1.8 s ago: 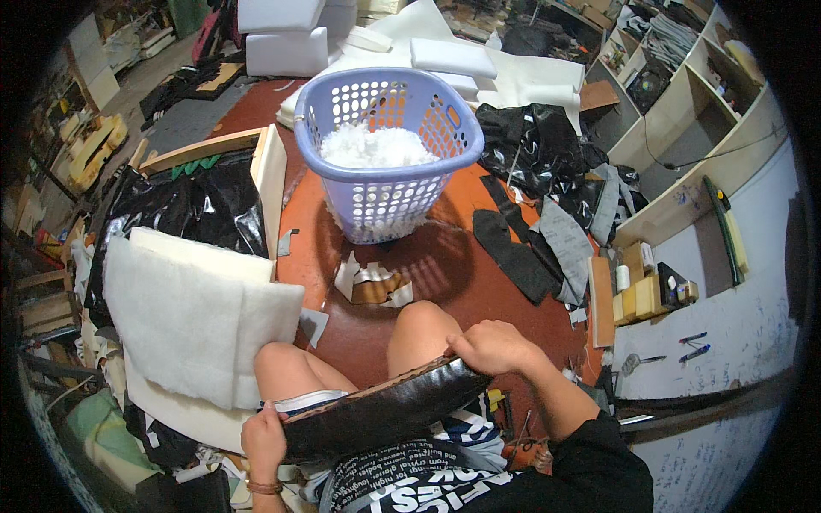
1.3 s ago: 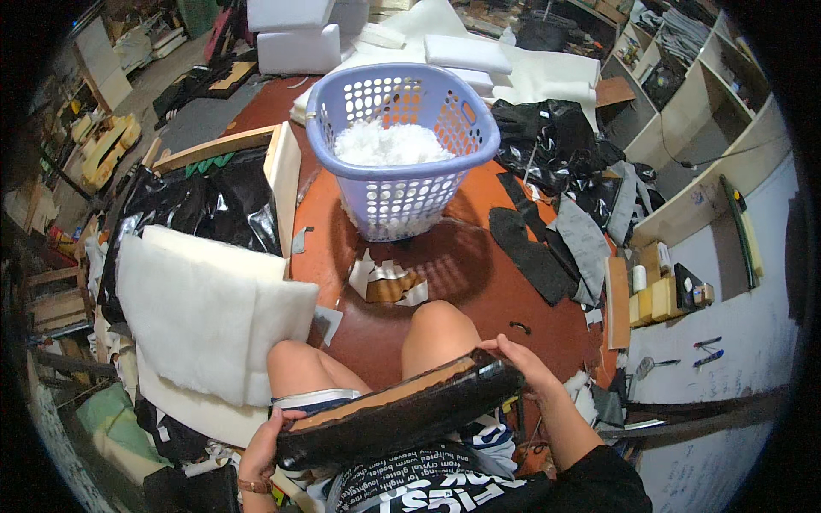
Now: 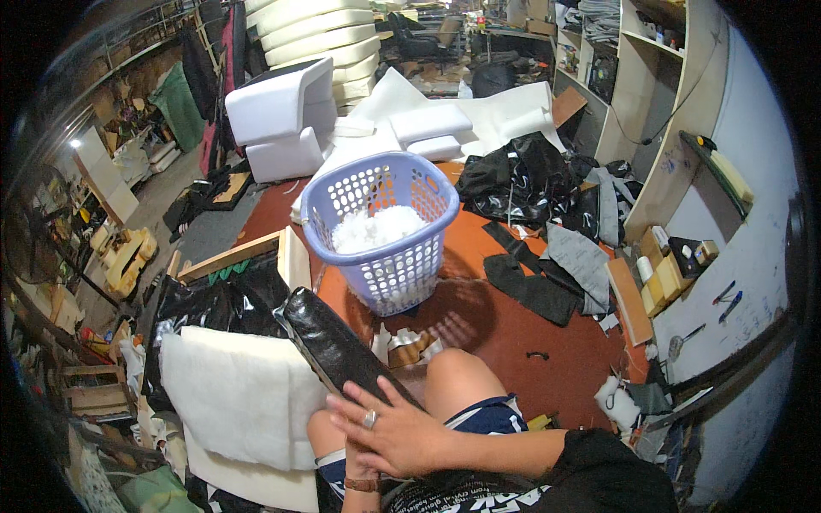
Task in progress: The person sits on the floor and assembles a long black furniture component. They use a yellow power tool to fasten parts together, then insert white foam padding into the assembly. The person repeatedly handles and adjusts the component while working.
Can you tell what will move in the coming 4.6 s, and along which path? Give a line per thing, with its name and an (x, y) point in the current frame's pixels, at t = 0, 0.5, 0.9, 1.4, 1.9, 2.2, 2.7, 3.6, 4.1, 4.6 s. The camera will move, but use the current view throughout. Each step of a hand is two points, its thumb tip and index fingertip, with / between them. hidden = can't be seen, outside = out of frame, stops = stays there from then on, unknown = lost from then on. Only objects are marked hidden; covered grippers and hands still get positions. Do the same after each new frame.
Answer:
long black upholstered cushion panel: (353, 369) (337, 377) (374, 375) (412, 355) (407, 360) (384, 359) (403, 320) (389, 355) (393, 365) (369, 367)
left hand: (348, 406)/(368, 385) (315, 400)/(340, 382) (341, 387)/(370, 369) (375, 363)/(384, 361) (391, 376)/(393, 375) (380, 387)/(383, 386) (394, 356)/(395, 358) (365, 440)/(334, 436) (347, 420)/(336, 416) (373, 411)/(355, 393)
right hand: (361, 456)/(337, 415) (406, 426)/(391, 411) (423, 358)/(409, 357) (436, 321)/(406, 339) (420, 324)/(392, 341) (401, 329)/(376, 348) (403, 322)/(380, 339) (387, 333)/(368, 351) (414, 335)/(389, 349) (395, 351)/(372, 363)

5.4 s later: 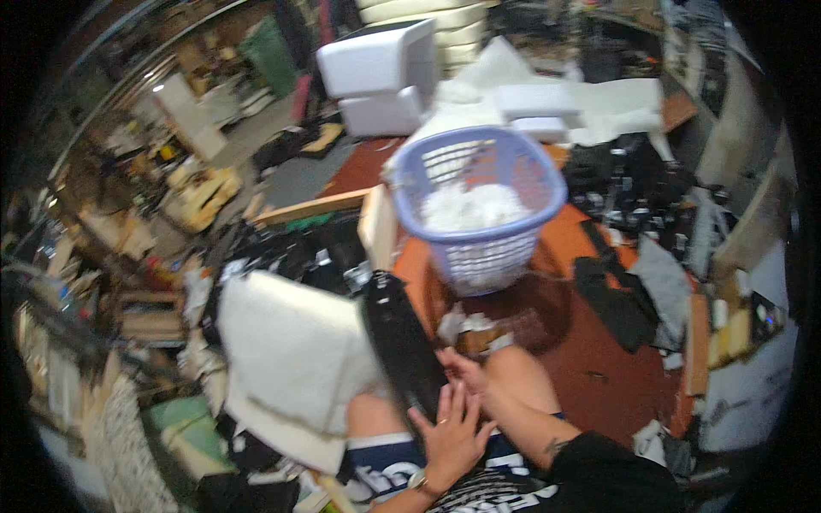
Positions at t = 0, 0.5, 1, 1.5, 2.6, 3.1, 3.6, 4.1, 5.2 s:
long black upholstered cushion panel: (408, 359) (368, 407) (382, 409) (397, 366) hidden hidden hidden hidden hidden
left hand: (492, 426)/(478, 397) (428, 407)/(414, 388) (349, 364)/(345, 358) (339, 384)/(363, 364) unknown
right hand: (441, 345)/(423, 353) (398, 400)/(389, 419) (397, 398)/(392, 421) (430, 386)/(413, 393) (353, 429)/(343, 372) (363, 408)/(352, 400) (357, 430)/(350, 416) (354, 453)/(340, 434) (417, 401)/(431, 391)

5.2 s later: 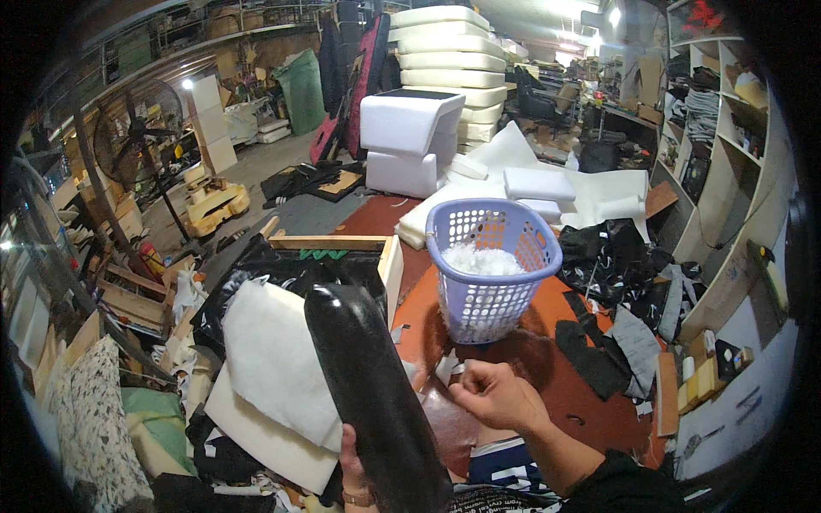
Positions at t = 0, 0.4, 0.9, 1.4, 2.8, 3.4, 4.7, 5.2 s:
long black upholstered cushion panel: hidden (389, 397) (348, 428) (384, 417) (456, 226) (371, 219) stops
right hand: (450, 398)/(460, 391) (421, 375)/(439, 306) (475, 457)/(469, 448) (494, 432)/(455, 451) (507, 252)/(478, 247) (390, 326)/(390, 327) (497, 410)/(499, 409) (512, 409)/(512, 411)

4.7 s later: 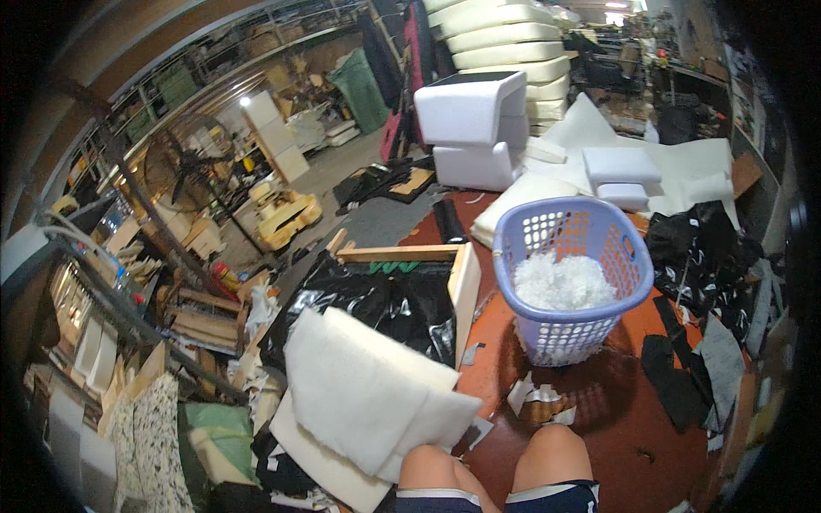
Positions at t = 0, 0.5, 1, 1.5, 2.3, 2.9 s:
left hand: (426, 498)/(406, 484) (453, 488)/(413, 473) (454, 486)/(416, 469) (443, 476)/(411, 460) (443, 482)/(391, 450) (517, 427)/(492, 412)
right hand: (567, 445)/(570, 441) (583, 445)/(584, 444) (594, 449)/(593, 450) (589, 440)/(586, 444) (603, 480)/(614, 454) (650, 456)/(660, 446)

